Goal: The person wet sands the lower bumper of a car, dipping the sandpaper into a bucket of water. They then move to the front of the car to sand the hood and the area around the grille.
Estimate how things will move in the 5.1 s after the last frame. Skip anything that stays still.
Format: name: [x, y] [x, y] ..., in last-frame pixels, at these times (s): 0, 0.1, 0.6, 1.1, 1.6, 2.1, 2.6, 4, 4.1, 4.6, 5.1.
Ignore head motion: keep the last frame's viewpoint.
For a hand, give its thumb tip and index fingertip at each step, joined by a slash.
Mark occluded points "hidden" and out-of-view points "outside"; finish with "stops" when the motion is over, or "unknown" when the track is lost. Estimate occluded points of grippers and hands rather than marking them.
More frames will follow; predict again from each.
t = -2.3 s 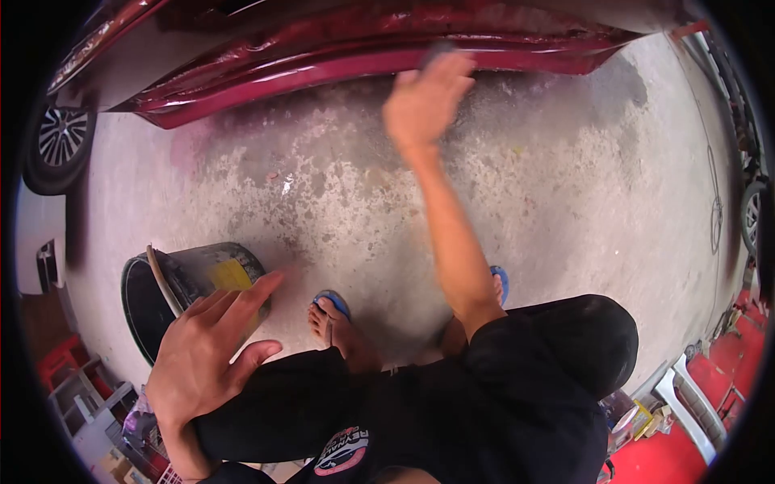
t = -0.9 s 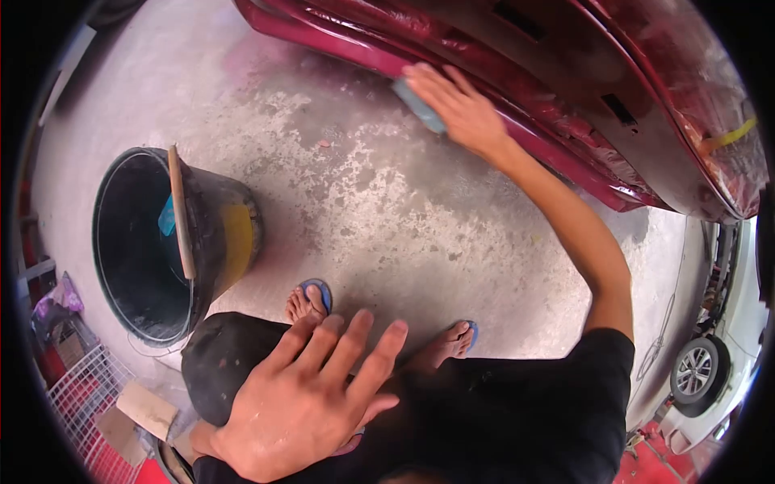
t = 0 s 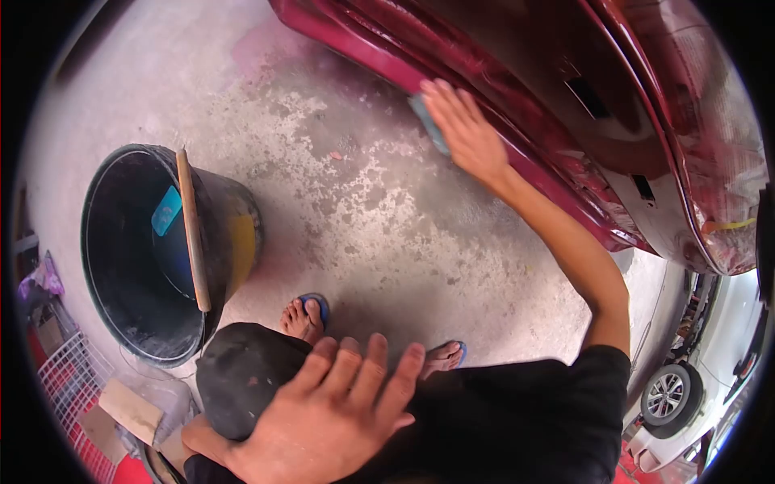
gray sandpaper pad: [430, 122] [386, 93] [369, 87] [368, 96] [513, 181] [585, 215] [579, 228] [327, 43] [335, 48] [537, 186] [577, 285]
left hand: [402, 421]/[416, 353] [410, 428]/[429, 363] [395, 428]/[410, 358] [376, 423]/[395, 350] [398, 424]/[425, 355] [436, 435]/[434, 373] [429, 412]/[451, 360] [381, 466]/[396, 417] [377, 466]/[397, 416] [422, 464]/[430, 409] [448, 438]/[436, 365]
right hand: [454, 128]/[429, 91] [424, 105]/[394, 70] [395, 88]/[356, 59] [388, 96]/[363, 60] [497, 201]/[530, 167] [559, 209]/[592, 214] [564, 230]/[590, 222] [318, 65]/[304, 31] [327, 71]/[309, 37] [524, 207]/[525, 183] [583, 289]/[573, 256]

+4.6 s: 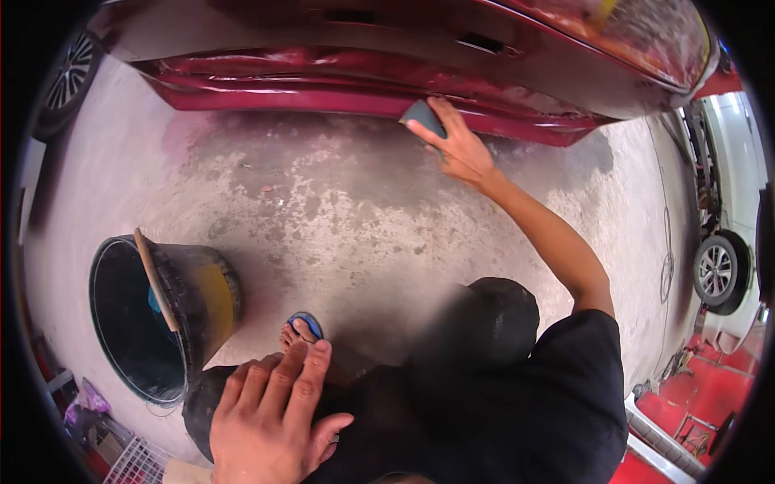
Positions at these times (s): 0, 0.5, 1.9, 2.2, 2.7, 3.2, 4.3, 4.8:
gray sandpaper pad: [423, 119] [515, 186] [91, 234] [198, 88] [271, 98] [369, 110] [205, 95] [290, 96]
left hand: [353, 420]/[318, 347] [289, 355]/[267, 285] [83, 219]/[87, 221] [196, 93]/[192, 84] [277, 119]/[264, 92] [359, 126]/[350, 98] [218, 105]/[201, 93] [299, 114]/[283, 90]
right hand: [427, 144]/[404, 121] [517, 184]/[496, 161] [384, 358]/[363, 319] [424, 401]/[390, 364] [464, 345]/[430, 305] [452, 350]/[426, 315] [452, 298]/[443, 248] [450, 318]/[437, 265]

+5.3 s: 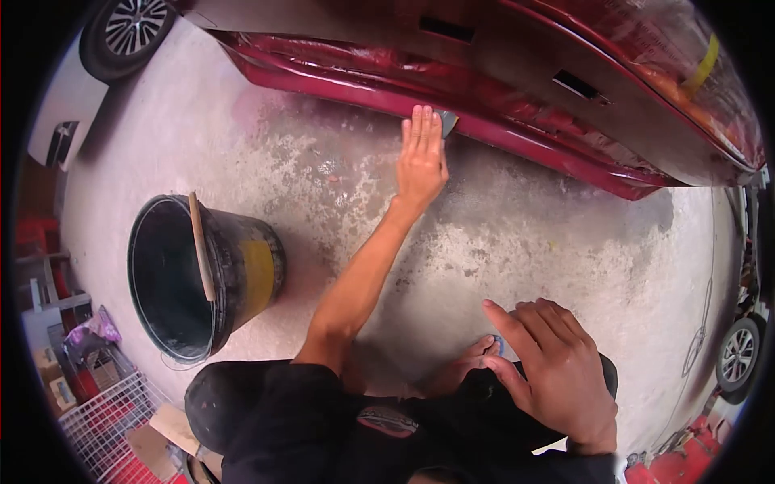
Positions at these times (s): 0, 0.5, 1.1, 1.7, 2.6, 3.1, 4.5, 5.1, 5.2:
gray sandpaper pad: [446, 122] [376, 96] [485, 149] [564, 189] [579, 189] [384, 101] [425, 114] [337, 86] [397, 104]
left hand: [425, 134]/[419, 102] [373, 116]/[368, 89] [449, 144]/[487, 129] [546, 179]/[574, 176] [559, 178]/[587, 174] [379, 131]/[378, 91] [405, 136]/[417, 103] [339, 112]/[330, 77] [389, 133]/[395, 95]
right hand: [492, 361]/[498, 307] [507, 351]/[512, 298] [502, 374]/[515, 327] [561, 364]/[565, 314] [557, 384]/[577, 329] [515, 417]/[534, 362] [502, 394]/[526, 341] [491, 403]/[511, 349] [481, 395]/[502, 340]

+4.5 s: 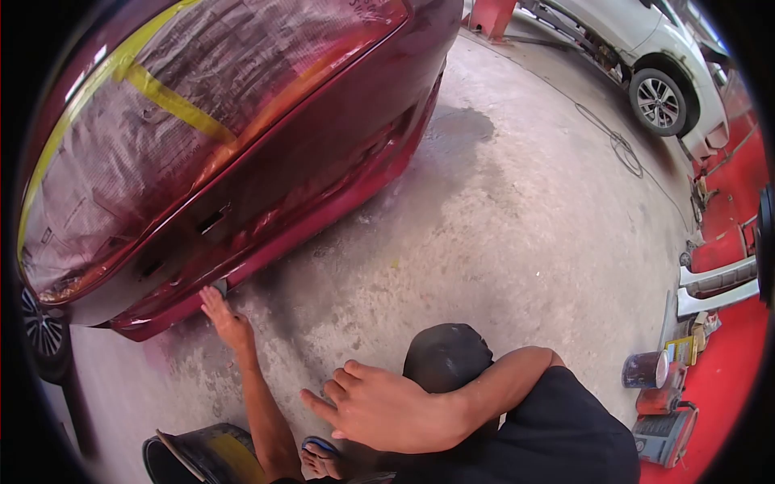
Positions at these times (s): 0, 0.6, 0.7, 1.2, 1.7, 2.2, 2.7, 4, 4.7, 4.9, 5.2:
gray sandpaper pad: [219, 289] [174, 311] [203, 297] [190, 302] [165, 314] [168, 312] [185, 305] [128, 466] hidden hidden hidden
black bucket with wooden handle: [203, 460] [203, 460] [203, 460] [203, 460] [203, 460] [203, 460] [203, 460] [203, 460] [181, 483] [163, 467] [146, 440]
left hand: [224, 311]/[207, 289] [189, 325]/[166, 310] [217, 316]/[195, 295] [199, 319]/[180, 300] [174, 317]/[159, 313] [182, 321]/[163, 315] [193, 315]/[175, 310] [125, 466]/[130, 469] [150, 466]/[148, 467] [135, 457]/[136, 464] [116, 446]/[119, 453]
right hand: [341, 427]/[311, 386] [344, 437]/[314, 397] [329, 436]/[299, 396] [312, 437]/[297, 417] [340, 432]/[301, 391] [335, 441]/[295, 403] [321, 451]/[281, 414] [300, 435]/[269, 405] [89, 326]/[75, 321] [94, 303]/[78, 310] [104, 314]/[83, 302]

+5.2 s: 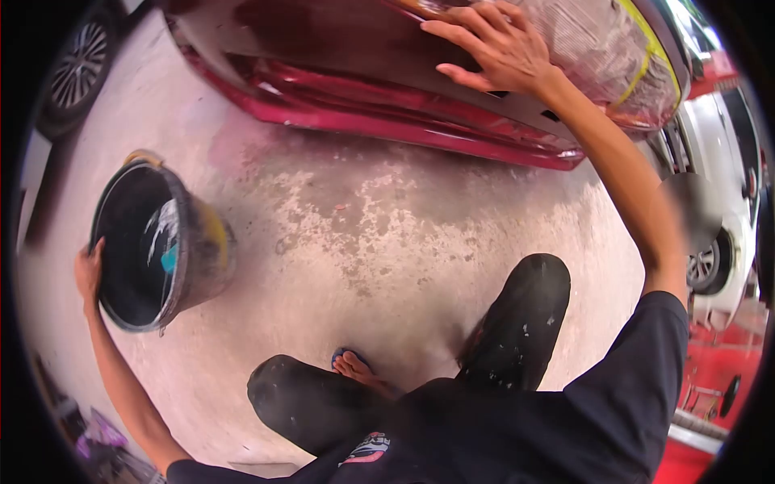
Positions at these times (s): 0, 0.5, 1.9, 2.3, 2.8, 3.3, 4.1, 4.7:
black bucket with wooden handle: [157, 244] [137, 244] stops
left hand: [99, 237]/[95, 249] [171, 254]/[169, 246] unknown
right hand: [440, 62]/[425, 22] [439, 54]/[427, 25] [449, 51]/[437, 21] [449, 52]/[436, 23] [447, 51]/[438, 22] [448, 50]/[436, 21] [447, 48]/[434, 21] [450, 37]/[441, 20]

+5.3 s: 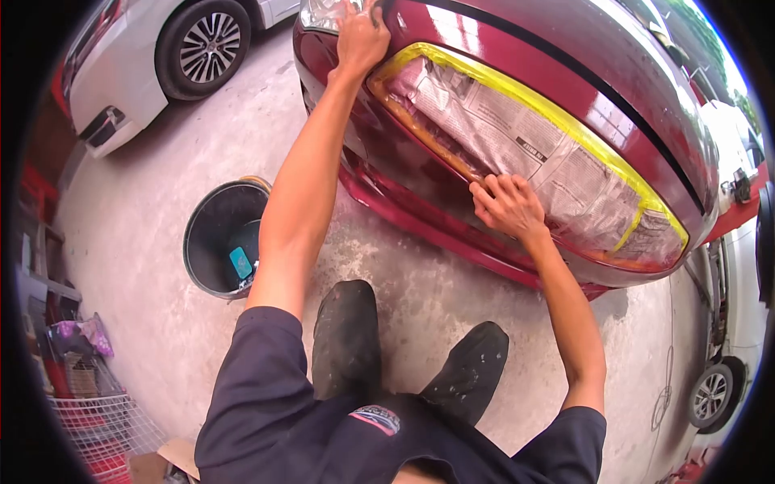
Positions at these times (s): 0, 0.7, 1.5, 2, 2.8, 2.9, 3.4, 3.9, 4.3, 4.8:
gray sandpaper pad: [377, 8] [389, 14] outside [387, 19] [376, 65] [366, 50] [358, 54] [369, 61] [361, 52] [367, 61]
left hand: [377, 9]/outside [387, 29]/[386, 10] [382, 7]/outside [384, 35]/[384, 15] [371, 79]/[368, 56] [368, 66]/[362, 45] [356, 66]/[354, 49] [365, 77]/[362, 56] [353, 68]/[350, 51] [364, 78]/[359, 55]

